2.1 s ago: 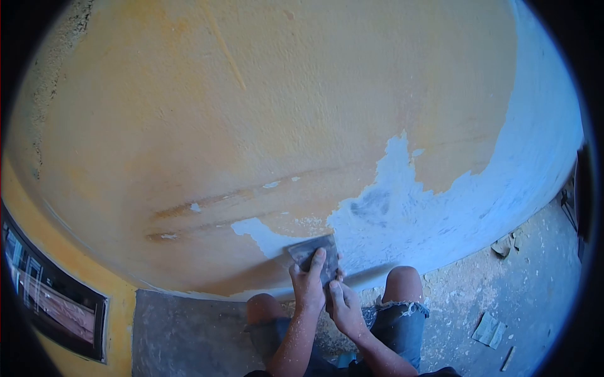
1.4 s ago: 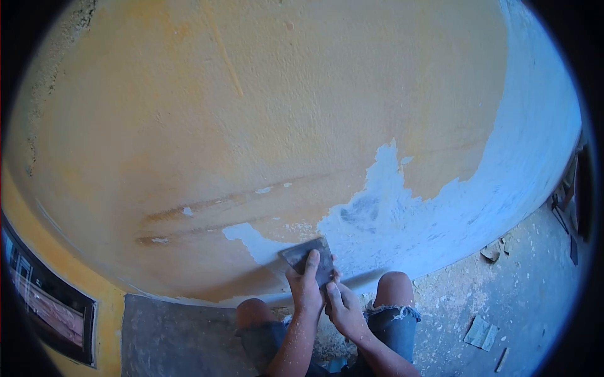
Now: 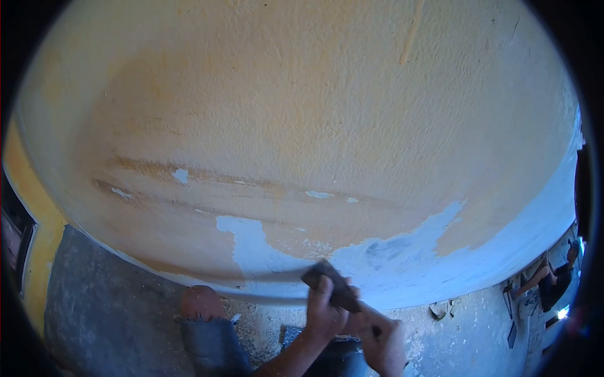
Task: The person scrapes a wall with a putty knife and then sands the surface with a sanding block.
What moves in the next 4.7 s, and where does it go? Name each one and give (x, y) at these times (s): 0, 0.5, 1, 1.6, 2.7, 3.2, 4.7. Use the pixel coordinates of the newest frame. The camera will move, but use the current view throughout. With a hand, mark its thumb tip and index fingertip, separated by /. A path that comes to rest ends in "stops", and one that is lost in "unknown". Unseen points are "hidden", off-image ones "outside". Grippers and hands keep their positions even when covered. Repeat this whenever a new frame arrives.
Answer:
metal putty knife: (340, 292) (337, 293) (337, 294) (329, 296) (316, 295) (316, 298) (302, 297)
left hand: (316, 278)/(331, 273) (317, 281)/(332, 275) (324, 279)/(335, 276) (316, 281)/(326, 277) (306, 278)/(317, 271) (306, 282)/(316, 275) (290, 273)/(301, 267)
right hand: (363, 320)/(358, 308) (357, 321)/(354, 306) (354, 320)/(353, 304) (349, 325)/(350, 309) (337, 324)/(334, 310) (334, 328)/(330, 311) (315, 325)/(312, 316)

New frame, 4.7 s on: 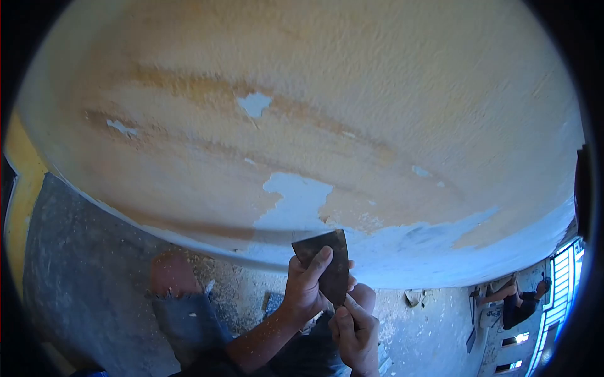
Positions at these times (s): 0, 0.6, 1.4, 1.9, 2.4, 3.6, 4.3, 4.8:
metal putty knife: (331, 275) (328, 273) (320, 261) (322, 278) (333, 269) (341, 270) (344, 275) (350, 275)
left hand: (325, 248)/(334, 242) (318, 246)/(330, 243) (315, 235)/(323, 234) (330, 260)/(335, 256) (344, 251)/(345, 246) (352, 248)/(353, 247) (354, 250)/(355, 253) (360, 251)/(362, 255)
right hand: (343, 306)/(334, 295) (335, 312)/(332, 292) (327, 292)/(323, 278) (321, 307)/(308, 301) (327, 296)/(312, 293) (336, 300)/(319, 302) (343, 306)/(326, 301) (348, 309)/(330, 309)

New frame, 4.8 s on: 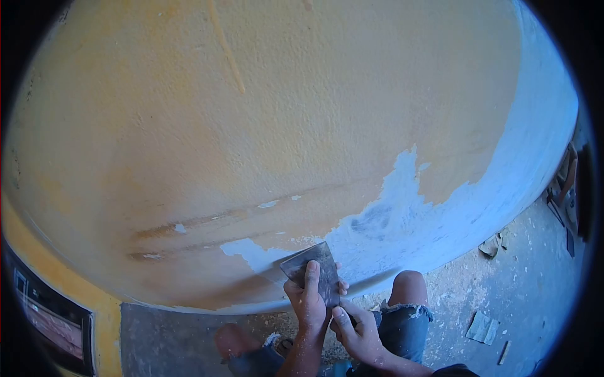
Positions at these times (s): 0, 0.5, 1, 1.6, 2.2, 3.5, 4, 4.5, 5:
metal putty knife: (323, 282) (325, 279) (329, 277) (336, 273) (327, 267) (321, 272) (316, 279) (318, 283) (313, 284)
left hand: (313, 262)/(326, 263) (314, 257)/(324, 257) (319, 253)/(328, 253) (328, 246)/(337, 245) (314, 246)/(327, 247) (310, 252)/(322, 253) (303, 257)/(317, 260) (304, 262)/(316, 265) (300, 264)/(313, 268)
right hand: (337, 309)/(328, 313) (338, 305)/(330, 310) (342, 303)/(334, 314) (348, 303)/(340, 310) (340, 304)/(331, 304) (336, 307)/(327, 304) (331, 309)/(323, 303) (330, 311)/(326, 305) (325, 311)/(321, 300)

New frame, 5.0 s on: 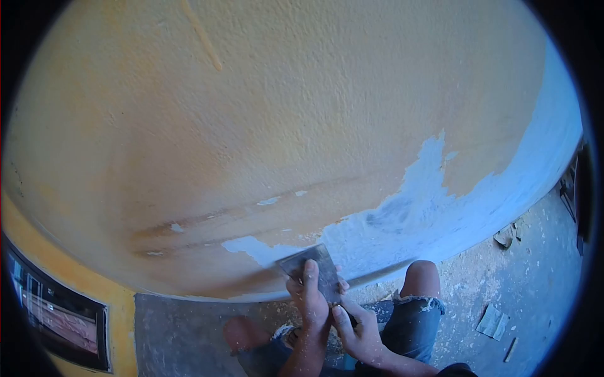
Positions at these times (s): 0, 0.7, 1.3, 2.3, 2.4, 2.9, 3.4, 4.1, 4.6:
metal putty knife: (323, 281) (315, 275) (314, 282) (296, 282) (298, 284) (288, 284) (338, 331) (367, 355) (293, 359)
left hand: (309, 260)/(323, 263) (298, 259)/(312, 259) (301, 263)/(313, 265) (276, 262)/(289, 256) (279, 265)/(295, 264) (266, 263)/(282, 264) (330, 329)/(338, 327) (291, 365)/(283, 350) (291, 351)/(289, 342)
right hand: (335, 310)/(331, 297) (329, 309)/(324, 299) (329, 314)/(324, 306) (311, 313)/(307, 299) (312, 315)/(309, 303) (303, 315)/(297, 305) (346, 355)/(351, 339) outside/(371, 365) (377, 315)/(378, 299)

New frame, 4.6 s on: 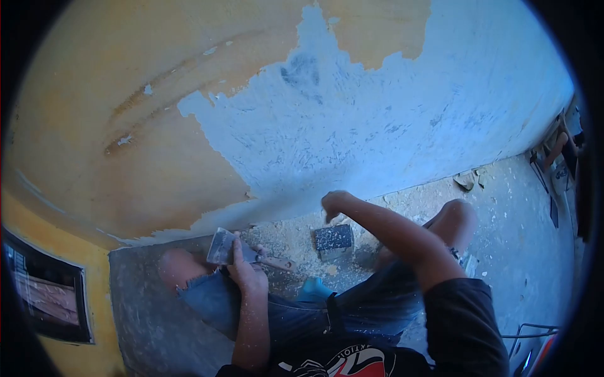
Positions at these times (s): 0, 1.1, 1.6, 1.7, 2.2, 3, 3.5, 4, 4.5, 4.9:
metal putty knife: (240, 253) (255, 254) (258, 237) (263, 230) (195, 209) (186, 206) (196, 199) (209, 194) stops
dark sanding block: (333, 238) (308, 231) (282, 228) (284, 217) (305, 152) (301, 144) (306, 150) (324, 126) (333, 101) (338, 120)
left hand: (236, 240)/(235, 234) (256, 238)/(255, 242) (269, 227)/(261, 226) (274, 223)/(259, 218) (193, 196)/(199, 196) (178, 194)/(184, 194) (196, 191)/(198, 193) (210, 178)/(209, 181) (218, 179)/(219, 181) (221, 179)/(220, 182)
right hand: (329, 224)/(329, 210) (308, 225)/(310, 220) (284, 249)/(286, 230) (287, 242)/(291, 220) (298, 171)/(295, 148) (291, 164)/(295, 139) (293, 169)/(297, 146) (306, 144)/(314, 122) (315, 124)/(322, 96) (325, 142)/(336, 113)

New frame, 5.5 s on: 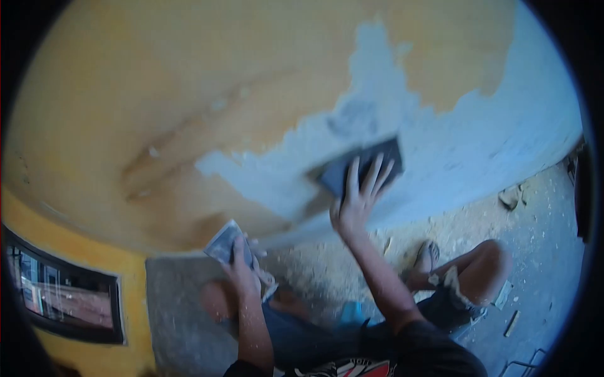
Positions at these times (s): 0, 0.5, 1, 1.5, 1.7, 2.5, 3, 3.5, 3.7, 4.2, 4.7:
metal putty knife: (237, 251) (225, 261) (219, 274) (217, 272) (218, 274) (223, 273) (230, 264) (236, 257) (233, 258) (217, 266) (204, 277)
dark sanding block: (361, 170) (325, 207) (290, 211) (305, 222) (304, 222) (321, 218) (339, 218) (356, 201) (352, 191) (313, 188) (287, 173)
left hand: (242, 233)/(243, 232) (227, 248)/(229, 246) (222, 261)/(221, 257) (215, 260)/(210, 254) (221, 262)/(217, 259) (225, 260)/(223, 256) (233, 251)/(227, 247) (243, 247)/(241, 245) (239, 246)/(237, 244) (221, 255)/(223, 253) (206, 265)/(212, 263)
right hand: (344, 194)/(354, 159) (315, 217)/(312, 200) (291, 221)/(273, 205) (300, 230)/(287, 221) (299, 233)/(285, 223) (322, 234)/(310, 225) (335, 228)/(328, 214) (337, 218)/(344, 201) (333, 208)/(344, 185) (300, 209)/(296, 184) (285, 200)/(271, 168)

